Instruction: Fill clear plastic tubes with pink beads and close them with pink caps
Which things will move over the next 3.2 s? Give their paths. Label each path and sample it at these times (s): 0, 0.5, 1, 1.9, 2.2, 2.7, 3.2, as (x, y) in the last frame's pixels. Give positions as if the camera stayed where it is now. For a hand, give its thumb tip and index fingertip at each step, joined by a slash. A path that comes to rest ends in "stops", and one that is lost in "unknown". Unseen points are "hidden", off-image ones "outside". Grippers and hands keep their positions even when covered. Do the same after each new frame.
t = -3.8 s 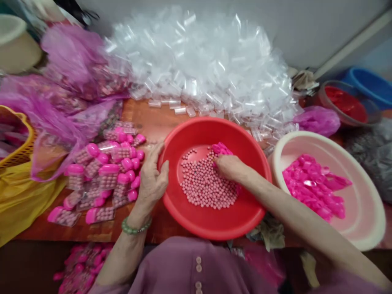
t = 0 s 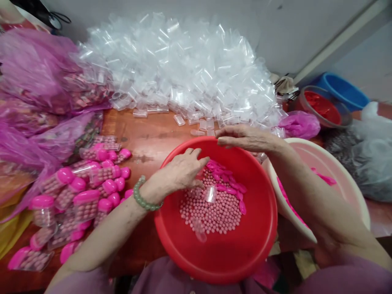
small handful of clear plastic tubes: (205, 200) (196, 191) stops
bunch of clear plastic tubes: hidden (223, 134) (222, 134) (225, 132) (224, 123) (225, 147) (223, 151)
left hand: (205, 186)/(211, 161) (194, 143)/(194, 123) (206, 146)/(213, 133) (217, 134)/(223, 128) (224, 133)/(225, 113) (222, 166)/(224, 144) (217, 165)/(209, 159)

